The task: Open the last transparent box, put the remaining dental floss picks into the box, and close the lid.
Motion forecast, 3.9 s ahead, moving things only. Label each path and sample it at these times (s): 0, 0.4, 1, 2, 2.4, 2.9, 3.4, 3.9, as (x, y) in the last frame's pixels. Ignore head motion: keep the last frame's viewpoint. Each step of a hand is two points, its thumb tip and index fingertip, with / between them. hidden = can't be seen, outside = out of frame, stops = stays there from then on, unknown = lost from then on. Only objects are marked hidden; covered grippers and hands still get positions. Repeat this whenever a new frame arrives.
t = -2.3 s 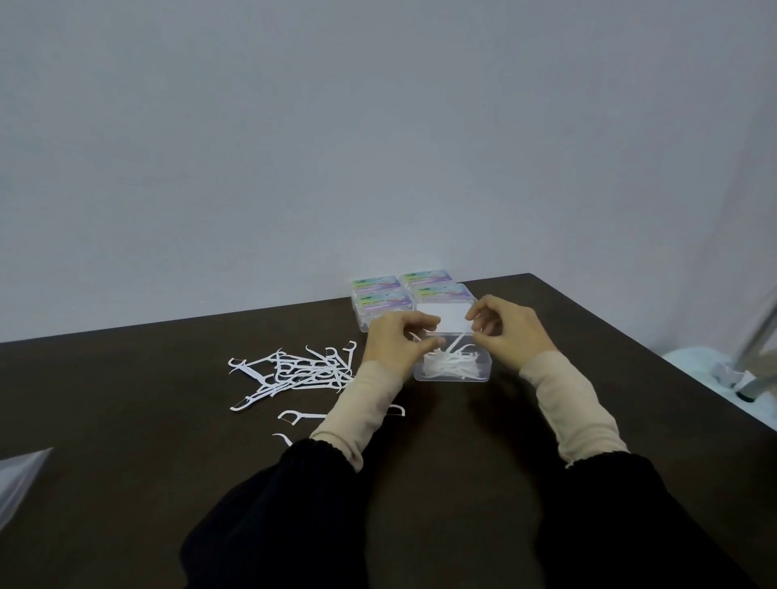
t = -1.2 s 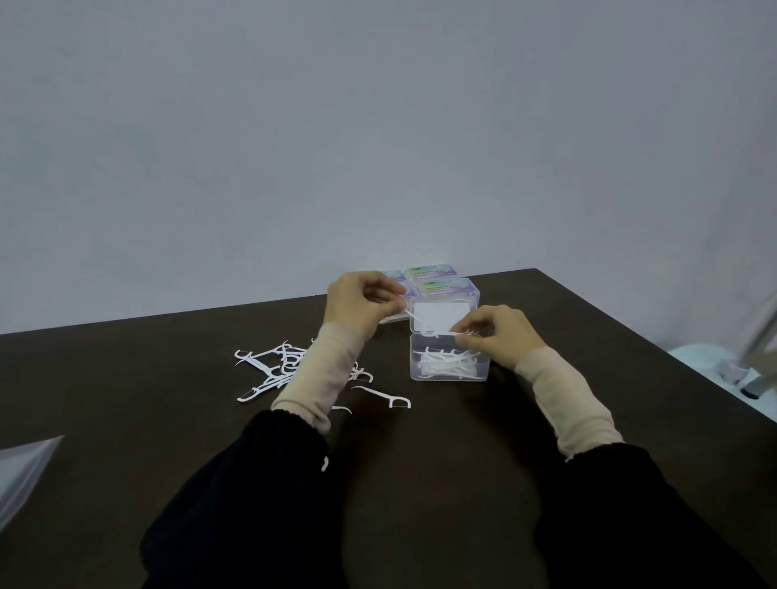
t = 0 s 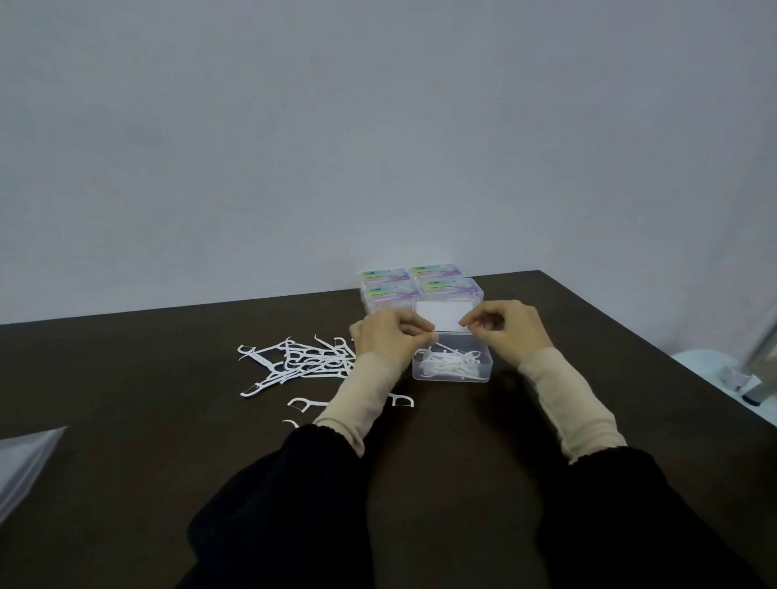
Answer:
bunch of white floss picks: (303, 361) (303, 361) (280, 364) (275, 371) (282, 371) (293, 372) (303, 373) (291, 368)
left hand: (439, 327)/(434, 329) (415, 317)/(418, 322) (284, 383)/(270, 337) (287, 379)/(293, 350) (295, 372)/(295, 359) (295, 374)/(297, 346) (292, 374)/(297, 356) (289, 365)/(290, 349)
right hand: (474, 326)/(460, 325) (439, 329)/(424, 327) (325, 375)/(339, 319) (326, 360)/(327, 351) (323, 350)/(328, 345) (352, 339)/(347, 337) (343, 376)/(343, 350) (334, 368)/(335, 354)

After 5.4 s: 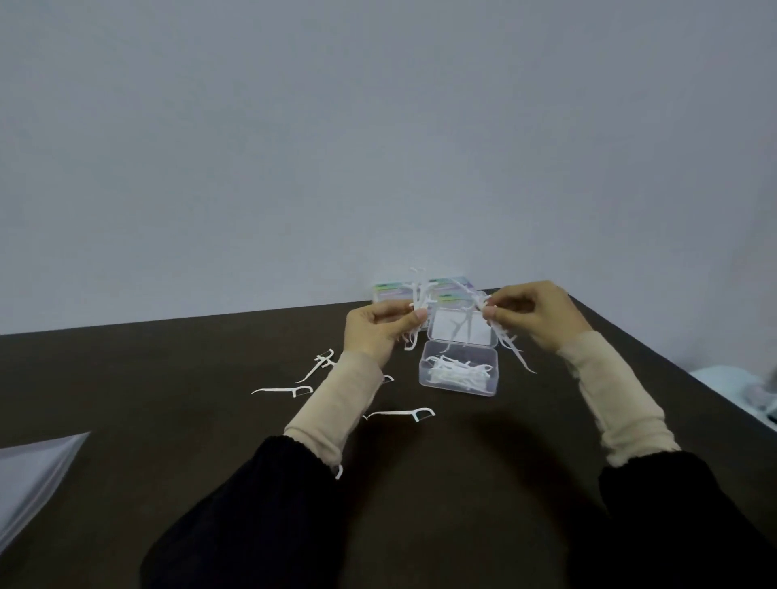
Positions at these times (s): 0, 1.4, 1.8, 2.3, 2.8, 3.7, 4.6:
bunch of white floss picks: (452, 310) (480, 348) (477, 345) (462, 370) stops
left hand: (425, 317)/(418, 308) (469, 349)/(469, 330) (462, 338)/(458, 338) (449, 334)/(450, 333) (410, 322)/(420, 321) (420, 333)/(427, 328) (316, 379)/(331, 365)
right hand: (479, 313)/(478, 308) (509, 335)/(492, 331) (501, 334)/(486, 331) (529, 309)/(516, 309) (474, 344)/(459, 335) (512, 328)/(493, 331) (461, 419)/(470, 418)

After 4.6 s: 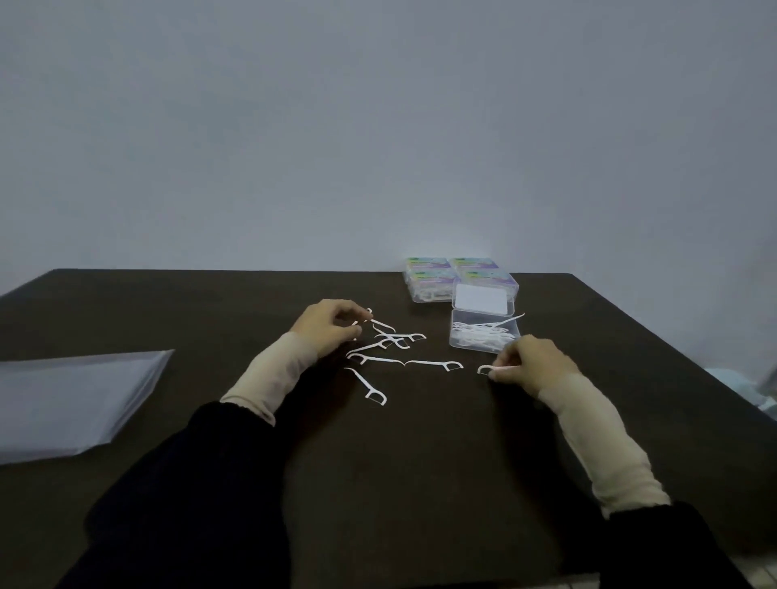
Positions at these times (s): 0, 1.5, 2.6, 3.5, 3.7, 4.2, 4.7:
small cluster of white floss picks: (388, 341) (383, 345) (396, 363) (402, 357) (400, 348) (396, 340) (414, 303)
left hand: (359, 330)/(373, 319) (364, 362)/(362, 340) (371, 356)/(367, 357) (370, 338)/(369, 338) (367, 327)/(364, 325) (362, 316)/(355, 318) (396, 298)/(393, 300)
right hand: (484, 374)/(493, 372) (407, 352)/(409, 344) (425, 370)/(433, 359) (449, 346)/(452, 343) (436, 352)/(436, 346) (421, 346)/(424, 344) (474, 304)/(484, 313)

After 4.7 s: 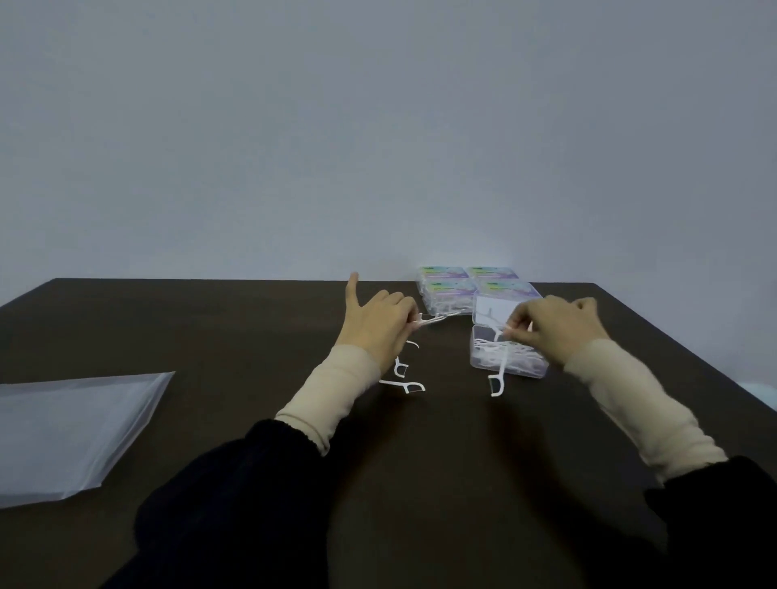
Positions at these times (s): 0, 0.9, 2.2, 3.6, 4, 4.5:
small cluster of white floss picks: (435, 319) (516, 339) (509, 350) hidden hidden hidden
pair of white floss picks: hidden (392, 332) (392, 332) (398, 335) (402, 324) (413, 300)
white floss pick: (403, 385) (403, 385) (403, 385) (411, 385) (423, 378) (413, 380)
left hand: (415, 314)/(411, 316) (512, 331)/(501, 327) (442, 312)/(468, 312) (384, 346)/(388, 337) (392, 336)/(390, 329) (405, 314)/(399, 308)
right hand: (500, 321)/(511, 330) (524, 325)/(522, 322) (520, 337)/(517, 330) (416, 387)/(410, 371) (422, 371)/(425, 361) (421, 366)/(421, 358)

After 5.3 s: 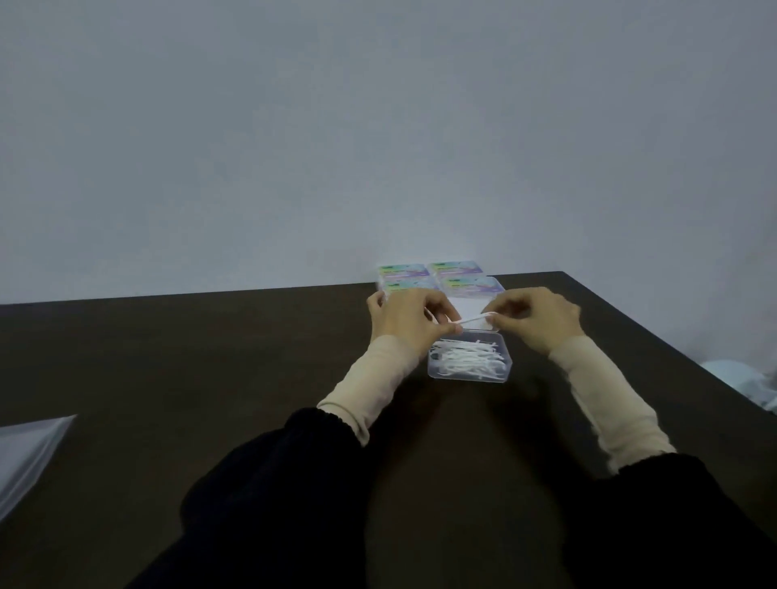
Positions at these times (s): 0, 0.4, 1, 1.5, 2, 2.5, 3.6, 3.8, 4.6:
clear hinged floss box: (469, 347) (472, 347) (461, 348) (458, 344) (462, 331) (459, 321) (328, 328) (308, 330) (287, 337)
group of four floss boxes: (437, 281) (437, 281) (437, 281) (437, 281) (437, 281) (439, 282) (323, 287) (308, 289) (316, 291)
pair of white floss picks: (456, 322) (474, 348) hidden hidden hidden hidden hidden hidden hidden
left hand: (465, 317)/(455, 317) (477, 334)/(458, 317) (414, 327)/(421, 312) (429, 330)/(434, 316) (437, 311)/(386, 279) (445, 309)/(388, 282) (326, 312)/(295, 290) (307, 314)/(278, 294) (239, 311)/(214, 280)
right hand: (480, 311)/(484, 313) (499, 310)/(500, 313) (494, 336)/(486, 316) (480, 333)/(477, 310) (487, 316)/(513, 285) (455, 295)/(491, 261) (334, 306)/(354, 279) (316, 307)/(340, 280) (242, 316)/(246, 279)

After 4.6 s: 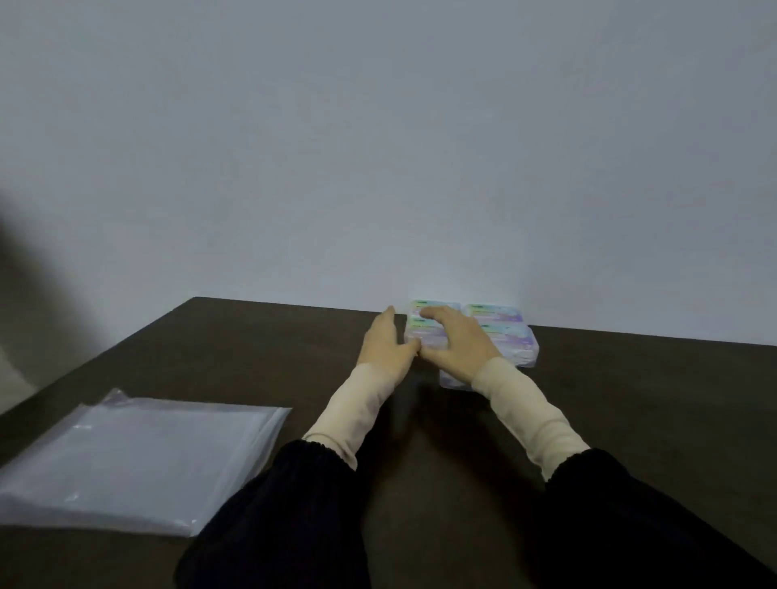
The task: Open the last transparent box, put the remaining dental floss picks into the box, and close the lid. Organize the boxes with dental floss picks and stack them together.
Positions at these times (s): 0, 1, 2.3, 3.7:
clear plastic bags: (146, 463) (219, 447) (513, 348) (486, 267)
left hand: (412, 339)/(389, 305) (73, 441)/(53, 421) (478, 278)/(493, 295) (468, 256)/(491, 255)
right hand: (415, 344)/(418, 309) (144, 434)/(163, 414) (564, 303)/(542, 281) (547, 296)/(542, 274)

